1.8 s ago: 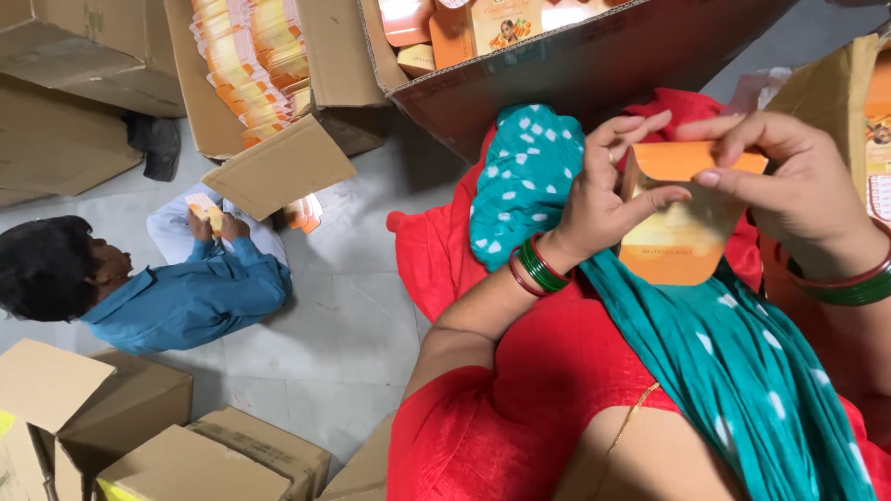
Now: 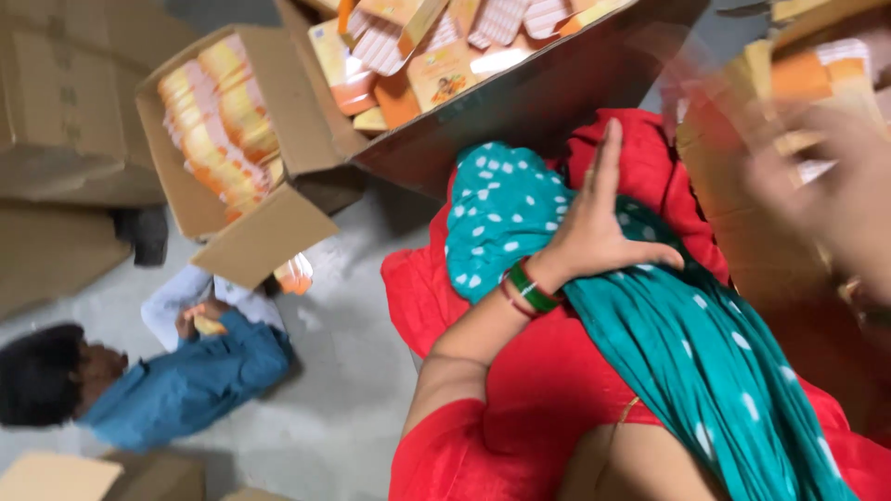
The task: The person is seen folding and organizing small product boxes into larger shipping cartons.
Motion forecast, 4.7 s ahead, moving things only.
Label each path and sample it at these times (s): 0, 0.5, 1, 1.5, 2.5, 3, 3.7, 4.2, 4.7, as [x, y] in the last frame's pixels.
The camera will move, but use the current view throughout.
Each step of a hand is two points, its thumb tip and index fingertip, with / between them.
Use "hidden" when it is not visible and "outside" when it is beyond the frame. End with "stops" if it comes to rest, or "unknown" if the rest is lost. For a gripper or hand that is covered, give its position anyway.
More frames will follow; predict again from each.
small orange product box: [724, 90] [624, 176] [636, 223] [633, 232] hidden hidden hidden hidden hidden
small orange product box: hidden [756, 160] [756, 160] [756, 160] [756, 160] [670, 167] [587, 175] [609, 199] [609, 236]
left hand: [673, 245]/[617, 136] [628, 245]/[614, 181] [626, 219]/[598, 187] [637, 219]/[573, 136] [596, 201]/[543, 147] [633, 201]/[613, 157] [645, 275]/[609, 145] [611, 204]/[556, 137] [611, 199]/[578, 171]
right hand: [701, 203]/[709, 175] [623, 220]/[658, 157] [656, 183]/[664, 182] [647, 191]/[651, 172] unknown

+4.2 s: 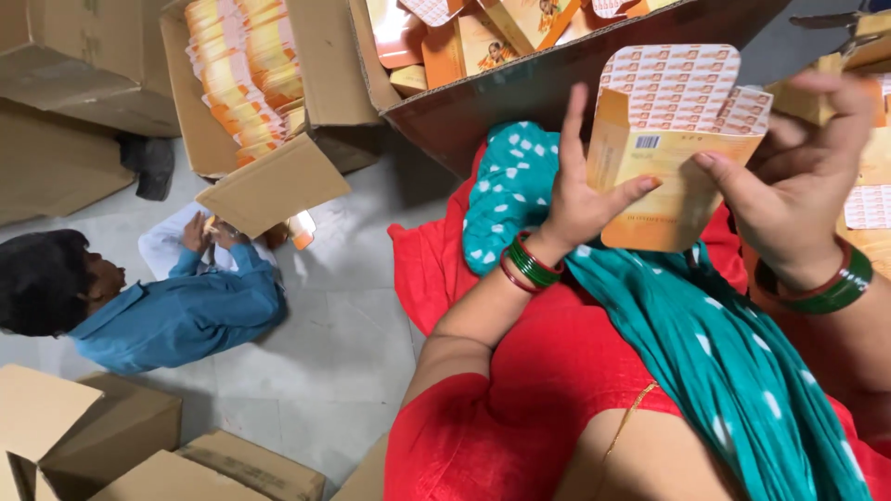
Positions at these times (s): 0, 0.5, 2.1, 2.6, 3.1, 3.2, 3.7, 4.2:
small orange product box: [671, 167] [665, 205] hidden hidden hidden hidden hidden hidden
small orange product box: hidden hidden outside outside hidden [721, 112] [656, 159] [664, 188]
left hand: [655, 186]/[610, 109] [654, 183]/[625, 149] [643, 150]/[614, 94] [678, 167]/[664, 119] [705, 223]/[681, 114] [710, 269]/[684, 115] [667, 224]/[659, 162] [664, 191]/[636, 168]
right hand: [703, 161]/[768, 88] [692, 160]/[715, 142] unknown

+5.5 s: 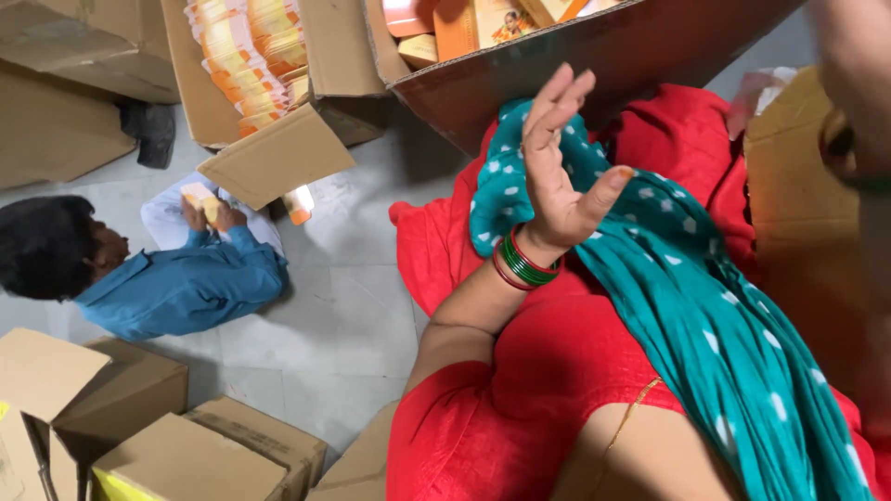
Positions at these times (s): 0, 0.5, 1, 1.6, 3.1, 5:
small orange product box: hidden outside [866, 106] [717, 113] [677, 201] hidden
left hand: [638, 180]/[571, 101] [675, 137]/[655, 91] [693, 176]/[683, 115] [680, 186]/[661, 117] [672, 164]/[661, 137] outside

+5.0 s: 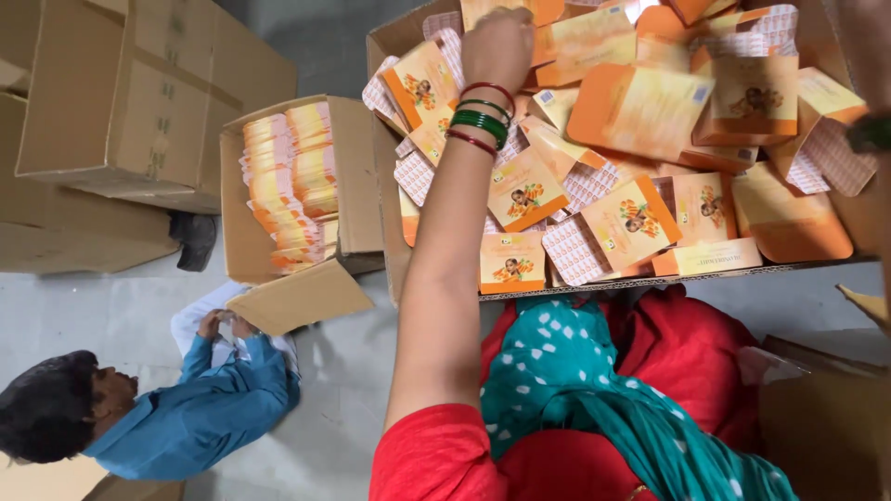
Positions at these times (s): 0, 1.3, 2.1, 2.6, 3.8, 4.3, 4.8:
large cardboard carton of folded boxes: [626, 153] [626, 153] [626, 153] [626, 153] [626, 153] [647, 178] [626, 191]
left hand: [531, 31]/[529, 23] [468, 68]/[445, 63] unknown
right hand: [807, 43]/[833, 18] [656, 305]/[669, 226] [681, 298]/[690, 231] [685, 295]/[696, 229] [748, 149]/[765, 137] [813, 272]/[855, 249] [716, 277]/[762, 247]

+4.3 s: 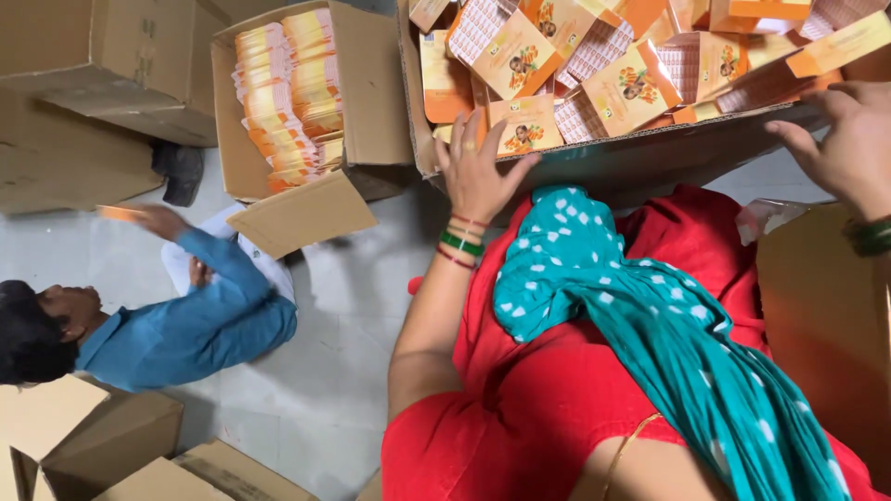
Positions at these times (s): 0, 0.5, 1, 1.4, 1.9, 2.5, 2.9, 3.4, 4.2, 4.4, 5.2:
large cardboard carton of folded boxes: [633, 81] [614, 96] [633, 69] [617, 85] [622, 77] [608, 88] [599, 105] [637, 56] stops
left hand: [535, 159]/[501, 122] [494, 149]/[470, 137] [482, 168]/[465, 152] [483, 135]/[460, 122] [493, 175]/[466, 142] [490, 166]/[455, 122] [501, 173]/[463, 124] [632, 246]/[637, 190] [639, 269]/[651, 226] [634, 269]/[645, 229] [635, 346]/[674, 315]
right hand: [782, 140]/[819, 116] [697, 154]/[738, 118] [747, 137]/[740, 136] [752, 121]/[751, 122] [746, 128]/[755, 127] [747, 127]/[740, 122] [726, 193]/[747, 134] outside outside outside unknown

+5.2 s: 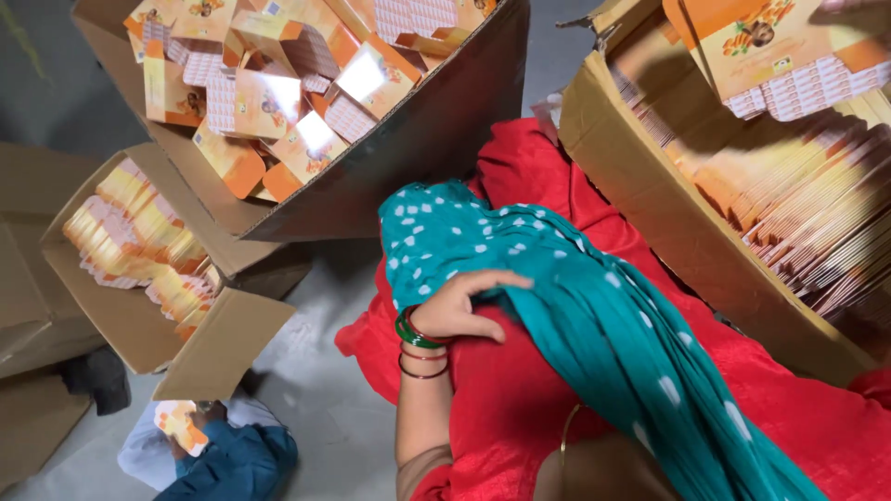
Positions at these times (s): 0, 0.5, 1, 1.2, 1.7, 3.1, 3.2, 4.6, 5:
small orange product box: hidden [698, 93] [499, 177] [495, 220] [506, 206] [529, 226] [525, 228] hidden hidden
small orange product box: hidden hidden [632, 149] [632, 149] [632, 149] [632, 149] [632, 149] [663, 98] [509, 238]
bunch of flat orange box blanks: [701, 129] [666, 141] stops
left hand: [503, 332]/[520, 282] [341, 351]/[330, 284] [546, 281]/[492, 151] [519, 280]/[514, 184] [511, 256]/[509, 174] [530, 233]/[450, 173] [521, 225]/[467, 183] [575, 245]/[494, 156] [575, 286]/[518, 187]

